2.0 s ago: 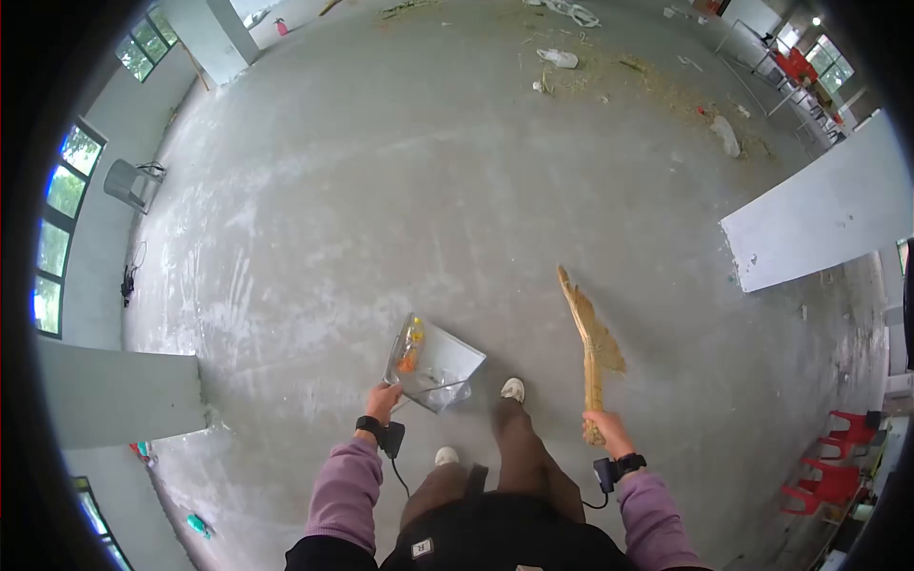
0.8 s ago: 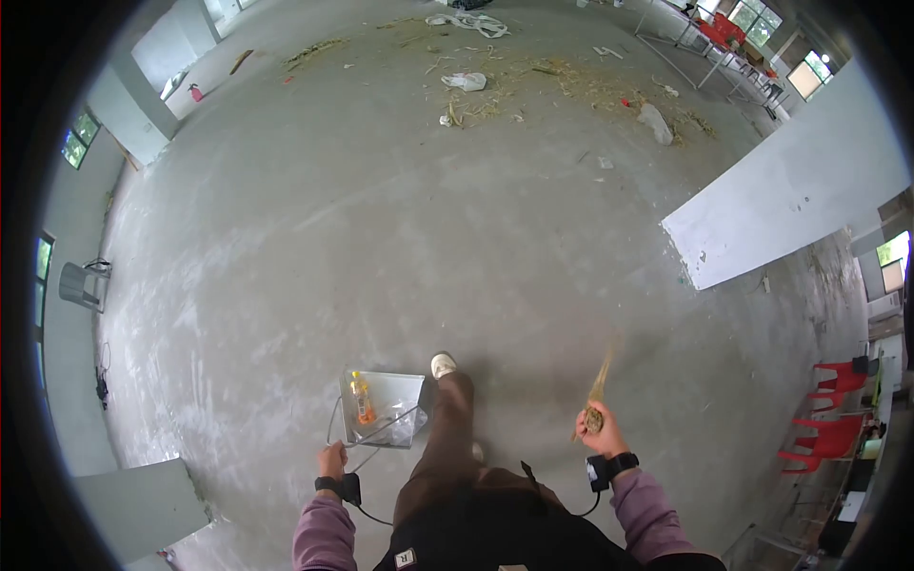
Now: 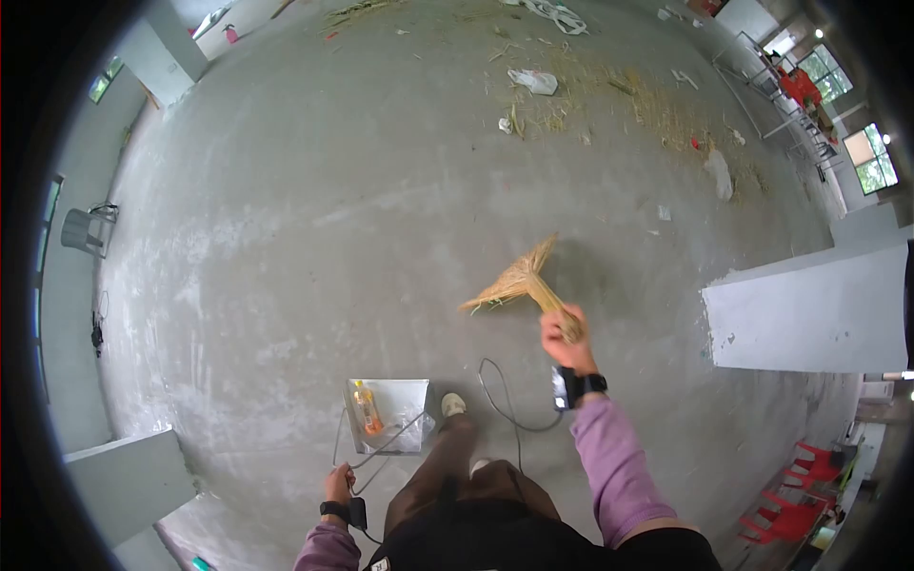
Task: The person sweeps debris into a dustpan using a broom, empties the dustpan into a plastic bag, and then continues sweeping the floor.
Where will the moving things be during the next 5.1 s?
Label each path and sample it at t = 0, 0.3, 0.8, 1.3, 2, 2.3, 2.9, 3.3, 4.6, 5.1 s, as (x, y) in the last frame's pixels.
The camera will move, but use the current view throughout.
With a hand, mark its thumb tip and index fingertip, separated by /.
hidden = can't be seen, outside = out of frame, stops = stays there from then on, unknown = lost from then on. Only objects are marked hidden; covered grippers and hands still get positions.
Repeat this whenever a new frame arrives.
straw broom: (534, 285) (584, 306) (538, 230) (428, 165) (330, 273) (391, 200) (287, 191) (278, 176) (206, 153) (287, 70)
metal dustpan with long wire handle: (388, 415) (384, 388) (390, 362) (393, 363) (407, 391) (398, 393) (340, 337) (305, 291) (251, 231) (234, 204)
orange-labelled plastic bottle with yellow cap: (367, 408) (362, 379) (365, 358) (370, 367) (390, 401) (381, 404) (323, 347) (291, 298) (240, 240) (221, 212)
crumpled clear plastic piece: (404, 433) (402, 403) (411, 376) (419, 367) (430, 389) (407, 373) (360, 336) (325, 291) (265, 227) (244, 201)
left hand: (345, 464)/(349, 472) (343, 440)/(347, 446) (347, 437)/(352, 443) (370, 449)/(376, 455) (414, 464)/(423, 466) (402, 458)/(408, 463) (337, 406)/(339, 410) (282, 368)/(286, 370) (231, 279)/(236, 281) (212, 243)/(213, 244)
right hand: (568, 305)/(563, 311) (611, 340)/(599, 346) (530, 231)/(531, 239) (480, 221)/(477, 229) (375, 249)/(375, 263) (445, 175)/(441, 196) (328, 192)/(330, 201) (311, 157)/(309, 167) (224, 141)/(223, 148) (305, 56)/(304, 62)

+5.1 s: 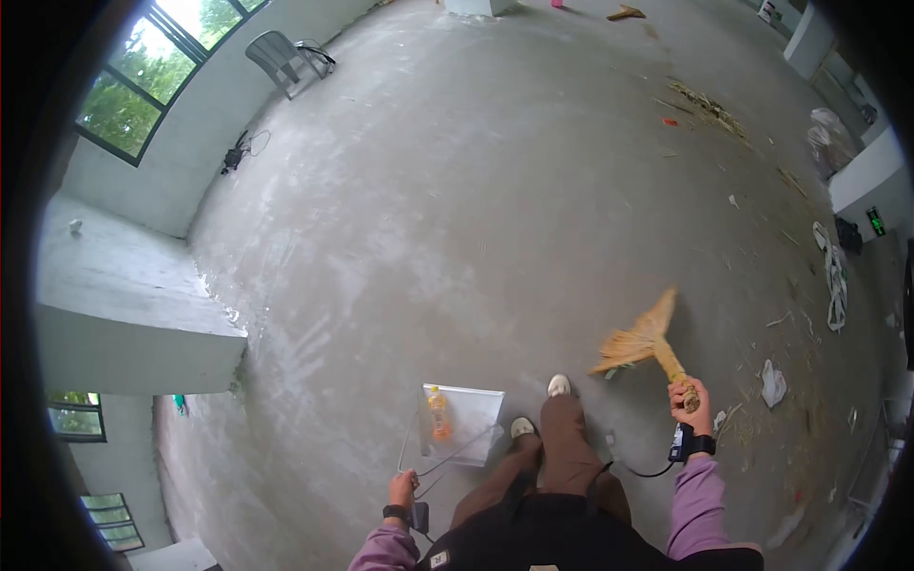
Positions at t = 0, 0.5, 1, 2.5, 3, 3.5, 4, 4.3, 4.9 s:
straw broom: (657, 344) (546, 260) (552, 246) (400, 155) (583, 75) (626, 34) (638, 23) (638, 7) (616, 4)
metal dustpan with long wire handle: (461, 424) (461, 392) (467, 382) (389, 268) (418, 187) (469, 119) (518, 83) (530, 54) (553, 40)
orange-labelled plastic bottle with yellow cap: (438, 414) (440, 383) (448, 379) (373, 267) (401, 181) (455, 113) (508, 79) (517, 49) (545, 36)
crumpled clear plastic piece: (476, 441) (482, 410) (489, 396) (405, 277) (427, 199) (479, 130) (518, 80) (536, 58) (563, 46)
left hand: (412, 473)/(413, 479) (411, 449)/(414, 457) (405, 462)/(405, 466) (347, 324)/(348, 329) (352, 211)/(351, 214) (401, 124)/(401, 127) (455, 74)/(454, 76) (480, 44)/(480, 46) (507, 20)/(507, 20)
right hand: (691, 376)/(681, 380) (594, 318)/(589, 322) (610, 268)/(594, 281) (445, 156)/(436, 165) (637, 76)/(624, 82) (630, 44)/(626, 47) (672, 25)/(661, 31) (637, 8)/(635, 12) (642, 11)/(638, 12)

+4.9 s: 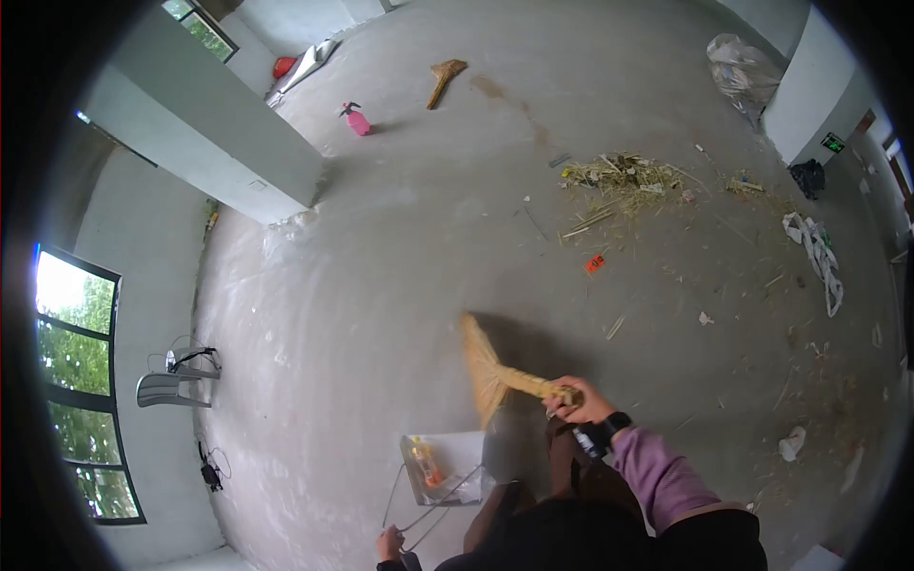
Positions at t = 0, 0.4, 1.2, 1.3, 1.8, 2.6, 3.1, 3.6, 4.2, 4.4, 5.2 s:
straw broom: (503, 375) (615, 265) (467, 184) (497, 172) (565, 121) (556, 91) (575, 73) (635, 83) (692, 116) (699, 130) (645, 115)
metal dustpan with long wire handle: (444, 468) (451, 414) (429, 314) (427, 302) (439, 250) (467, 168) (482, 138) (533, 108) (609, 88) (621, 89) (624, 87)
orange-labelled plastic bottle with yellow cap: (427, 463) (436, 414) (416, 326) (414, 314) (420, 267) (453, 189) (467, 155) (516, 122) (603, 105) stops
crumpled clear plastic piece: (466, 484) (473, 441) (450, 362) (448, 352) (451, 310) (473, 231) (472, 194) (509, 156) (584, 126) (599, 128) (597, 126)
pile of straw and litter: (624, 178) (624, 178) (624, 178) (624, 178) (624, 178) (624, 178) (624, 178) (624, 178) (624, 178) (624, 178) (637, 141)
left hand: (393, 525)/(395, 532) (387, 477)/(392, 483) (373, 361)/(375, 369) (375, 350)/(377, 359) (369, 273)/(370, 280) (409, 181)/(410, 187) (435, 140)/(434, 145) (495, 92)/(491, 96) (582, 74)/(574, 77) (597, 79)/(590, 80) (608, 77)/(602, 78)
right hand: (564, 384)/(556, 392) (649, 291)/(640, 297) (505, 185)/(495, 190) (540, 178)/(528, 183) (575, 141)/(571, 144) (592, 101)/(584, 103) (589, 87)/(582, 89) (637, 97)/(629, 100) (670, 126)/(678, 135) (673, 136)/(681, 144) (633, 125)/(646, 129)

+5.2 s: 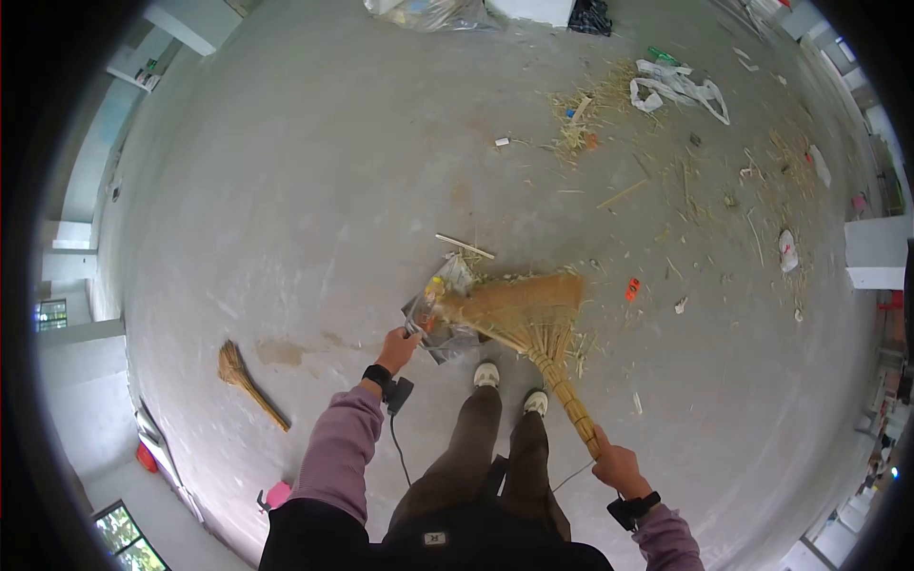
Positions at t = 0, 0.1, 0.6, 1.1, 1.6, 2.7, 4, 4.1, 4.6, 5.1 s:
straw broom: (543, 354) (543, 362) (620, 408) (539, 423) (584, 414) (584, 386) (592, 46) (580, 27) outside outside
metal dustpan with long wire handle: (447, 314) (450, 314) (471, 325) (473, 339) (477, 341) (467, 315) (405, 159) (402, 148) (402, 38) outside
crumpled clear plastic piece: (454, 344) (454, 344) (454, 344) hidden hidden (461, 352) (422, 223) (414, 212) (415, 103) (406, 13)
pile of straw and litter: (507, 303) (505, 303) (533, 321) (491, 323) (491, 332) (474, 301) (400, 186) (400, 177) (398, 78) (389, 5)
left hand: (419, 335)/(414, 343) (420, 338)/(415, 346) (435, 347)/(429, 353) (437, 350)/(433, 357) (434, 346)/(429, 352) (416, 334)/(408, 342) (343, 195)/(338, 205) (341, 177)/(337, 187) (337, 60)/(336, 67) outside
right hand: (602, 462)/(603, 426) (606, 480)/(607, 446) (581, 517)/(609, 489) (540, 533)/(554, 502) (570, 521)/(591, 491) (598, 515)/(613, 483) (620, 79)/(615, 84) (603, 48)/(598, 54) outside outside

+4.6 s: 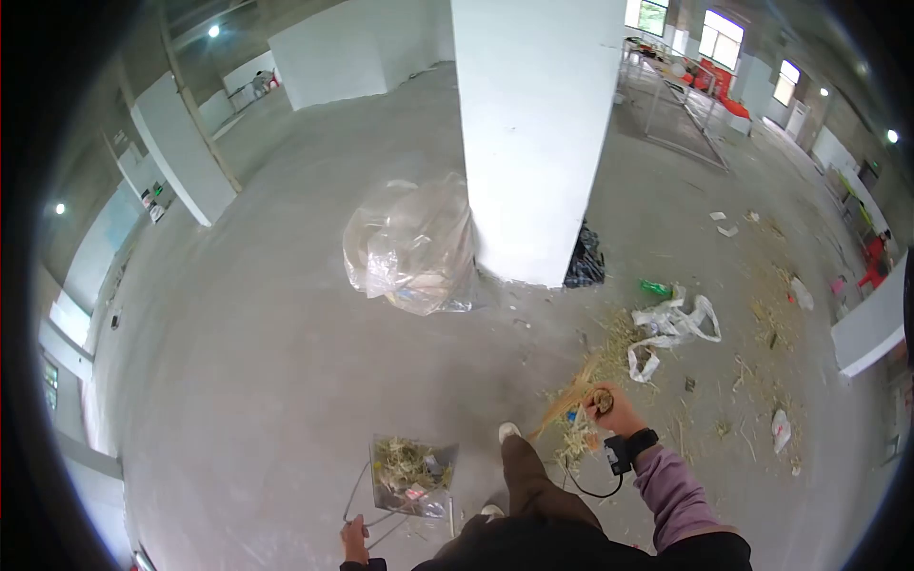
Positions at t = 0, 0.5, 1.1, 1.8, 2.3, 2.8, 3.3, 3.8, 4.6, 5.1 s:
straw broom: (578, 395) (541, 274) (495, 220) (466, 172) stops
metal dustpan with long wire handle: (413, 475) (390, 354) (354, 244) (345, 151) (353, 145) (350, 129) (340, 116) (339, 113) (354, 90) (363, 102)
large translucent plastic trash bag: (410, 247) (410, 247) (410, 247) (410, 247) (443, 243) (435, 243) (418, 228) (401, 215) (394, 216) (399, 227)
orange-labelled plastic bottle with yellow cap: hidden hidden hidden hidden hidden hidden hidden (337, 105) (355, 85) (361, 100)
crumpled clear plastic piece: (433, 504) (408, 379) (364, 254) (350, 151) (344, 144) (342, 126) (330, 115) (328, 111) (339, 89) hidden
pile of straw and litter: (408, 465) (380, 370) (353, 283) (337, 187) (359, 185) (366, 184) (371, 181) (370, 177) (386, 162) (384, 179)
left hand: (358, 517)/(361, 529) (306, 392)/(310, 409) (269, 265)/(272, 279) (267, 145)/(266, 154) (270, 138)/(267, 142) (289, 124)/(283, 128) (286, 114)/(280, 119) (289, 113)/(282, 117) (307, 92)/(302, 90) (344, 95)/(341, 96)
right hand: (596, 392)/(594, 394) (561, 253)/(555, 256) (522, 198)/(517, 199) (457, 213)/(455, 217) (395, 212)/(402, 220) (411, 195)/(411, 200) (416, 139)/(414, 140) (388, 121)/(386, 122) (411, 119)/(408, 121) (431, 145)/(429, 146)

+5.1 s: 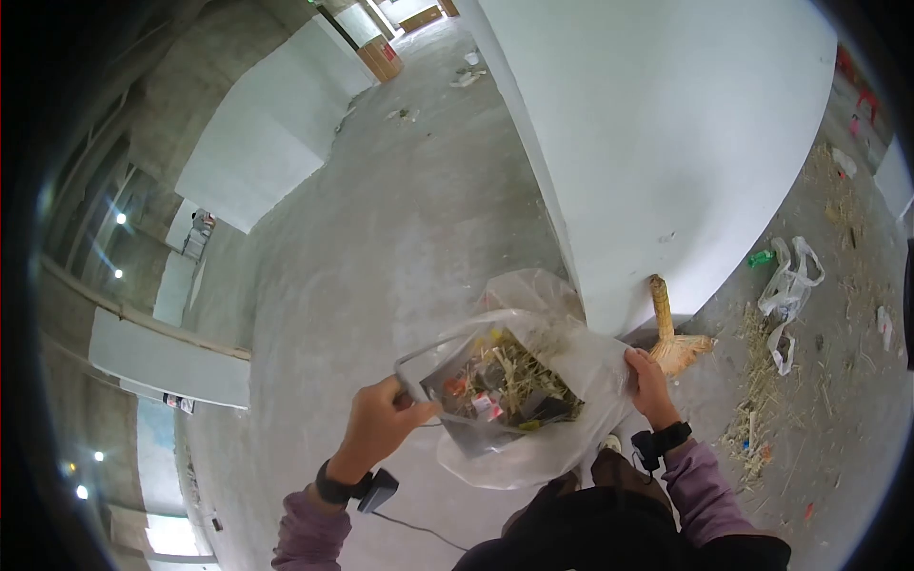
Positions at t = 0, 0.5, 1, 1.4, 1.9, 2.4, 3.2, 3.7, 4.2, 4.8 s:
metal dustpan with long wire handle: (494, 393) (485, 402) (485, 400) (470, 412) (463, 402) (454, 401) (465, 417) (474, 410) (472, 452) (450, 446)
orange-labelled plastic bottle with yellow cap: (468, 373) (470, 385) (477, 377) (468, 388) (444, 361) (431, 362) (467, 383) (482, 389) (496, 395) hidden
crumpled clear plastic piece: hidden hidden hidden hidden (486, 422) (483, 415) (507, 432) hidden hidden hidden
pile of straw and litter: (517, 380) (525, 382) (524, 386) (526, 388) (528, 372) (526, 368) (541, 378) (539, 380) (534, 398) (534, 398)
left hand: (434, 407)/(416, 398) (408, 389)/(386, 403) (432, 447)/(413, 445) (429, 433)/(406, 436) (418, 409)/(401, 418) (405, 401)/(395, 413) (415, 403)/(402, 420) (378, 421)/(365, 438) (372, 423)/(356, 447) (358, 443)/(352, 467)
right hand: (631, 352)/(623, 353) (629, 357)/(625, 365) (607, 367)/(597, 368) (561, 340)/(550, 333) (591, 324)/(583, 318) (603, 331)/(594, 324) (619, 337)/(613, 333) (626, 350)/(622, 349) (629, 358)/(626, 358) (599, 368)/(599, 350)

